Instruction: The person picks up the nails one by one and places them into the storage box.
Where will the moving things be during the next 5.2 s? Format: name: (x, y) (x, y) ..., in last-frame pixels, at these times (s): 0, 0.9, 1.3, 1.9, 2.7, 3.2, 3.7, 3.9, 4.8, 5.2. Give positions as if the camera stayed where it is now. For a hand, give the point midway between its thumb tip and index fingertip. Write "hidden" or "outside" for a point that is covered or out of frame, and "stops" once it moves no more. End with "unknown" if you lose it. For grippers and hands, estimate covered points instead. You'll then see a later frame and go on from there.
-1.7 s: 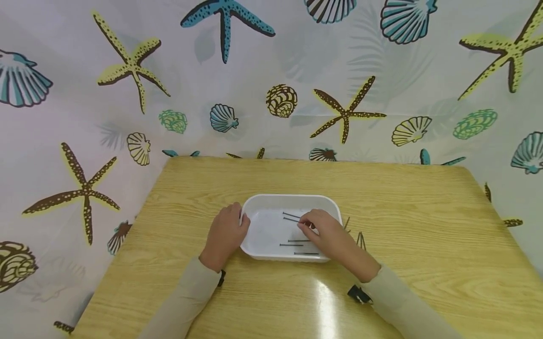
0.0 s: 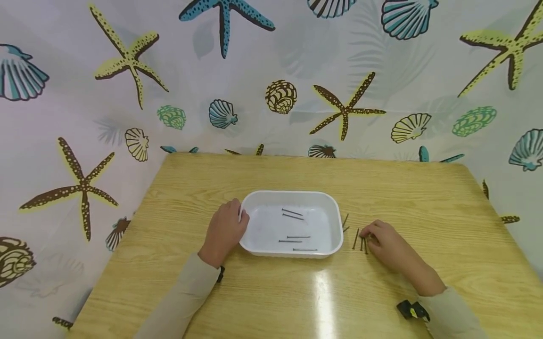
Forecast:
dark metal nail: (356, 239) (364, 241) (363, 241) (364, 235) (346, 219) (321, 223) (302, 228) (299, 230) stops
right hand: (361, 234) (362, 239) (362, 239) (363, 233) (347, 220) (322, 224) (305, 227) (301, 228) stops

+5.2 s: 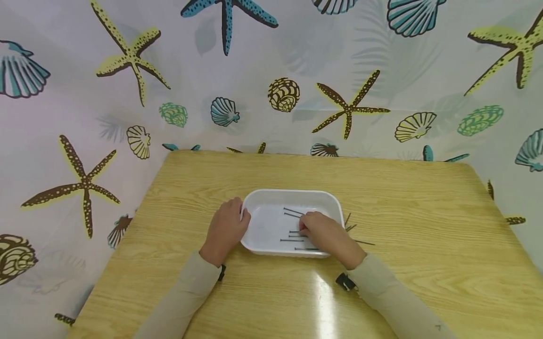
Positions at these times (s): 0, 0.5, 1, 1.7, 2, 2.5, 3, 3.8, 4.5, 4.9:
right hand: (301, 229) (301, 229) (301, 229) (299, 227) (299, 223) (297, 219) (307, 210) (354, 219) (363, 235) (362, 239)

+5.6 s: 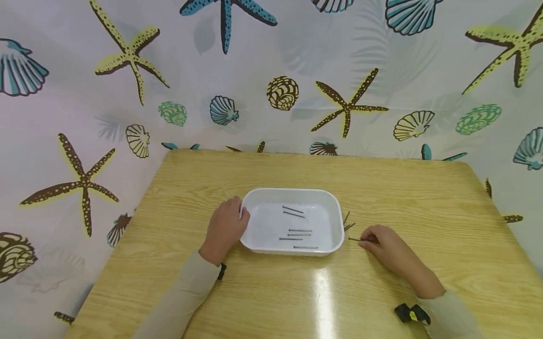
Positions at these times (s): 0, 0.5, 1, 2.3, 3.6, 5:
dark metal nail: (360, 240) (359, 241) (359, 241) (360, 235) (353, 224) (314, 220)
right hand: (357, 238) (358, 239) (358, 239) (359, 234) (354, 223) (315, 221)

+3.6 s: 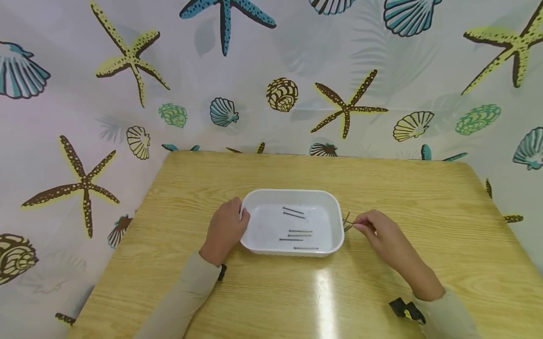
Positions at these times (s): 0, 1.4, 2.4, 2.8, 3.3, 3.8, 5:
dark metal nail: (353, 224) (313, 221) (286, 226) (279, 228) (271, 230) (263, 239) (264, 248)
right hand: (354, 223) (315, 221) (287, 225) (281, 227) (273, 228) (267, 235) (265, 241)

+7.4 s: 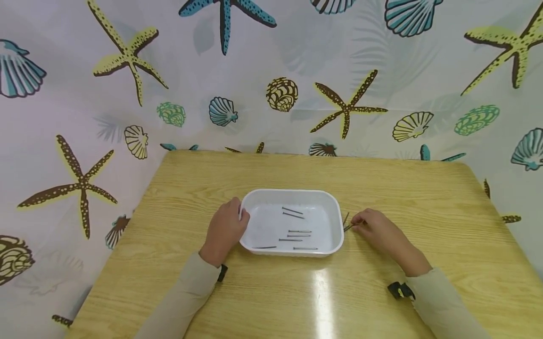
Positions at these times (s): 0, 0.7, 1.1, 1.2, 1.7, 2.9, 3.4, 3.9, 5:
dark metal nail: (350, 227) (351, 231) (352, 235) (352, 235) (353, 237) (355, 213) (326, 209) (297, 220) (285, 230)
right hand: (350, 223) (350, 229) (352, 231) (351, 232) (353, 233) (358, 214) (332, 211) (304, 220) (290, 227)

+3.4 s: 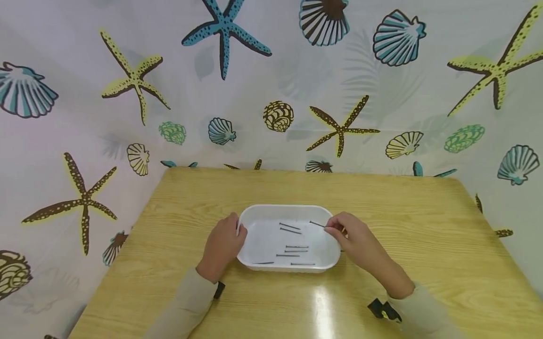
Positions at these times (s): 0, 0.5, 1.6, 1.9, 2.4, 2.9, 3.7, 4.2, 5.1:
dark metal nail: (320, 225) (291, 236) (280, 245) (280, 245) (283, 241) stops
right hand: (326, 227) (299, 236) (286, 243) (284, 243) (287, 239) (287, 240) (286, 236) (314, 216) (334, 237)

